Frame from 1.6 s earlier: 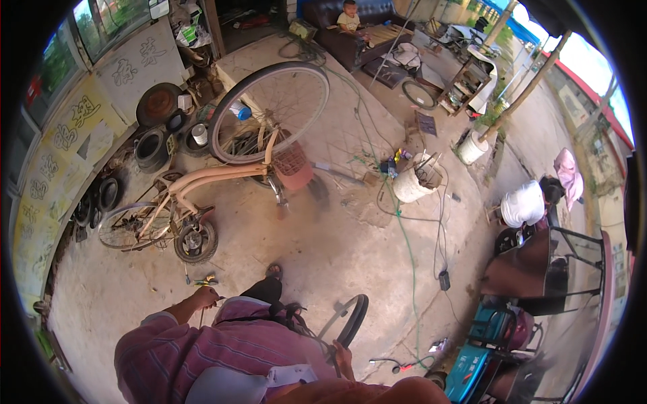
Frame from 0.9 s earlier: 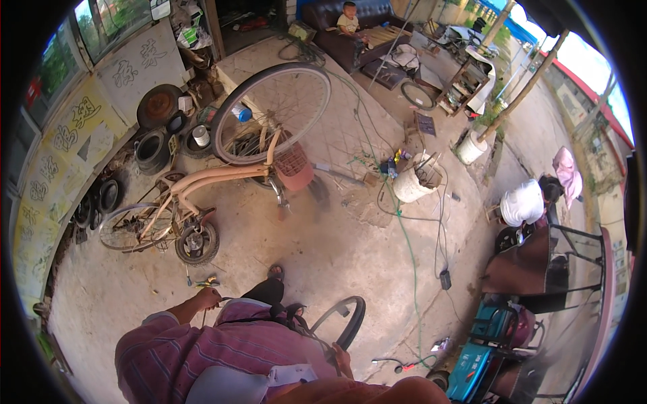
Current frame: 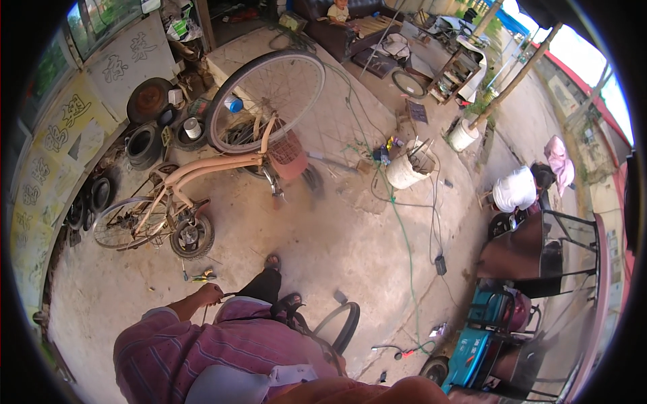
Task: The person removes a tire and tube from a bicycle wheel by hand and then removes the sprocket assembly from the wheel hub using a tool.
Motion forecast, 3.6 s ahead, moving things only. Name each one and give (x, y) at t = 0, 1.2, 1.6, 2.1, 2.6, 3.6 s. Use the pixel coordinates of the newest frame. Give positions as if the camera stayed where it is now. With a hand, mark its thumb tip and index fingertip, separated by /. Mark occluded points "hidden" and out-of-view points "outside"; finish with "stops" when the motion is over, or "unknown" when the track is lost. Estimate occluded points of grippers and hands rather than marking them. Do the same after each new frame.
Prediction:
bent metal wrench: (206, 308) (200, 321) (204, 295) (262, 182) (218, 249) (182, 308)
thin black rubber rim strip: (231, 295) (225, 300) (230, 285) (263, 207) (267, 232) (204, 287)
left hand: (222, 296)/(221, 298) (217, 303)/(216, 304) (228, 273)/(226, 257) (276, 181)/(271, 126) (241, 239)/(243, 224) (198, 287)/(198, 282)
right hand: (330, 348)/(330, 350) (323, 352)/(323, 354) (327, 350)/(325, 351) (323, 349)/(323, 350) (321, 350)/(320, 352) (323, 340)/(320, 338)

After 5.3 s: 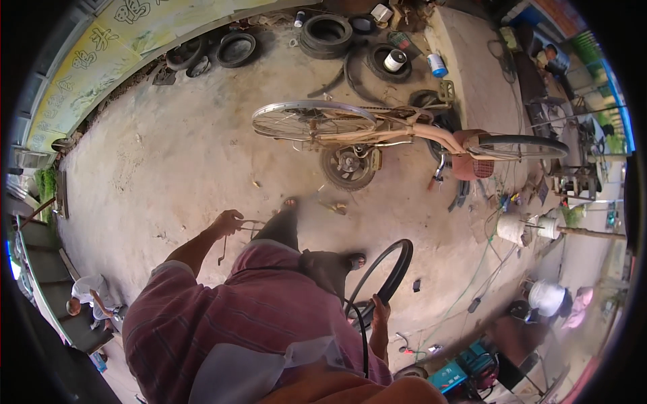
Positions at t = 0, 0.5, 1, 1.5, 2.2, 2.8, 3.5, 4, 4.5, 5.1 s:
black bicycle tire: (379, 285) (311, 279) (276, 285) (253, 235) (271, 159) stops
bent metal wrench: (224, 245) (188, 199) (179, 124) (241, 64) (295, 81) (314, 79) (311, 70) (317, 73) (314, 75) (318, 92)
thin black rubber rim strip: (254, 226) (229, 192) (216, 144) (249, 67) (282, 93) stops
left hand: (244, 222)/(244, 219) (209, 179)/(211, 178) (202, 104)/(204, 101) (263, 61)/(267, 61) (313, 82)/(314, 84) (330, 71)/(332, 75) (321, 59)/(327, 61) (326, 59)/(331, 65) (331, 54)/(329, 64) (333, 84)/(327, 93)
right hand: (375, 300)/(376, 299) (312, 299)/(312, 299) (269, 289)/(272, 290) (248, 264)/(249, 272) (254, 187)/(264, 195) (346, 142)/(342, 147) (337, 138)/(333, 142) (337, 138)/(333, 142) (337, 139)/(333, 143) (339, 141)/(338, 146)

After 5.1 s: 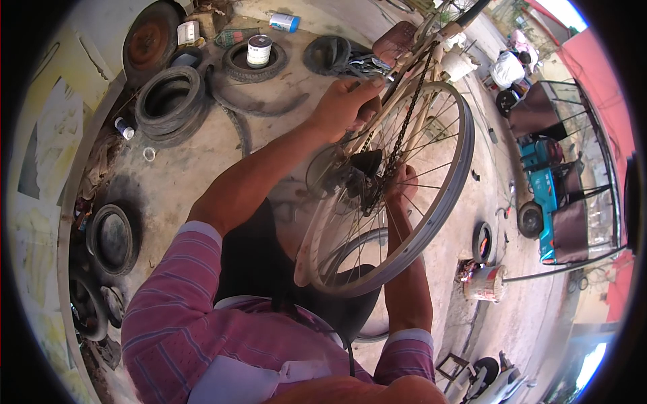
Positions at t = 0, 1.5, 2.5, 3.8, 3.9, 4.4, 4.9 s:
bent metal wrench: (354, 123) (318, 156) (353, 131) (326, 135) (310, 148) (297, 195) (302, 138)
left hand: (377, 80)/(375, 107) (325, 144)/(320, 149) (364, 104)/(371, 95) (341, 103)/(337, 103) (318, 125)/(316, 130) (300, 205)/(315, 182) (311, 120)/(308, 122)
right hand: (403, 159)/(396, 167) (398, 154)/(387, 169) (399, 162)/(391, 174) (395, 151)/(384, 164) (389, 148)/(379, 163) (397, 157)/(390, 172) (382, 138)/(375, 153)

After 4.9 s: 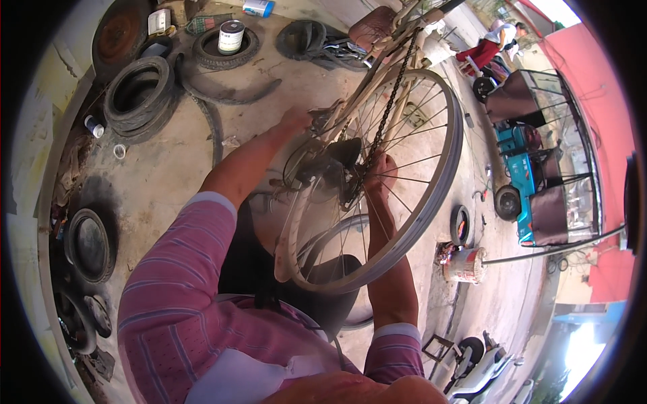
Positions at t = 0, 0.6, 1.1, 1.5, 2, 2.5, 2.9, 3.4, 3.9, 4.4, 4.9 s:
bent metal wrench: (301, 139) (304, 195) (288, 151) (299, 196) (324, 120) (301, 194) (348, 118) (288, 193) (353, 124) (288, 204) (358, 131)
left hand: (312, 123)/(309, 124) (291, 199)/(308, 175) (297, 137)/(293, 141) (273, 222)/(286, 201) (349, 93)/(348, 94) (276, 209)/(288, 205) (384, 77)/(377, 81) (278, 203)/(284, 202) (377, 99)/(368, 94) (277, 209)/(284, 209) (380, 102)/(378, 99)
right hand: (381, 148)/(373, 162) (392, 165)/(383, 176) (383, 144)/(375, 155) (395, 172)/(387, 179) (397, 172)/(387, 178) (396, 174)/(388, 181) (396, 173)/(388, 182) (395, 173)/(388, 180) (399, 175)/(389, 185) (400, 170)/(389, 179) (405, 178)/(395, 187)

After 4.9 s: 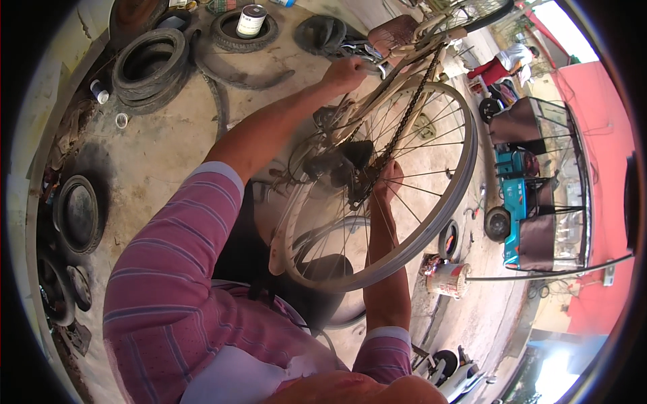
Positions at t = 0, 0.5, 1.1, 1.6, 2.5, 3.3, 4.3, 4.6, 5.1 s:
bent metal wrench: (340, 103) (266, 181) (295, 102) (267, 185) (288, 156) (347, 98) (315, 122) (313, 128) (321, 122)
left hand: (364, 72)/(362, 69) (255, 200)/(259, 188) (305, 74)/(302, 76) (263, 222)/(268, 199) (279, 134)/(284, 138) (361, 65)/(363, 76) (318, 127)/(320, 126) (316, 140)/(319, 135) (323, 132)/(317, 129)
right hand: (391, 154)/(379, 162) (383, 145)/(373, 157) (374, 127)/(362, 139) (383, 144)/(372, 155) (383, 141)/(371, 152) (386, 149)/(374, 157) stops

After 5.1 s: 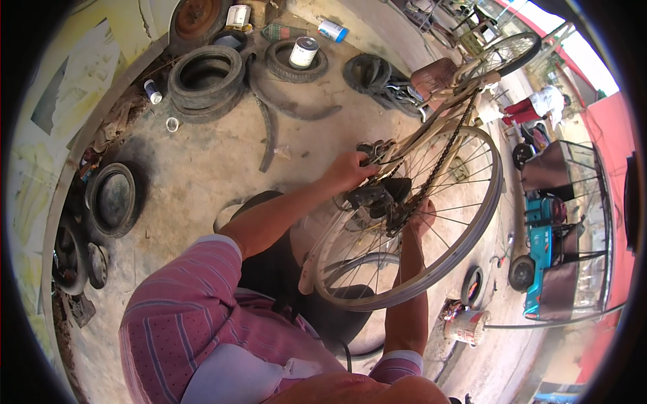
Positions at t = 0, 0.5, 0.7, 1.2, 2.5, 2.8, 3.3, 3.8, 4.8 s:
bent metal wrench: (370, 162) (365, 155) (358, 158) (357, 157) (359, 142) (363, 156) (366, 157) (352, 149) (297, 169)
left hand: (372, 170)/(366, 168) (366, 167)/(363, 167) (362, 167)/(358, 170) (362, 168)/(361, 168) (360, 158)/(361, 158) (355, 159)/(357, 158) (356, 159)/(357, 159) (358, 160)/(361, 159) (330, 145)/(330, 144)
right hand: (424, 191)/(412, 200) (420, 190)/(411, 199) (421, 189)/(411, 198) (421, 189)/(412, 197) (417, 191)/(410, 195) (418, 188)/(409, 193) (417, 189)/(409, 194) (418, 186)/(409, 192) (416, 183)/(408, 188)

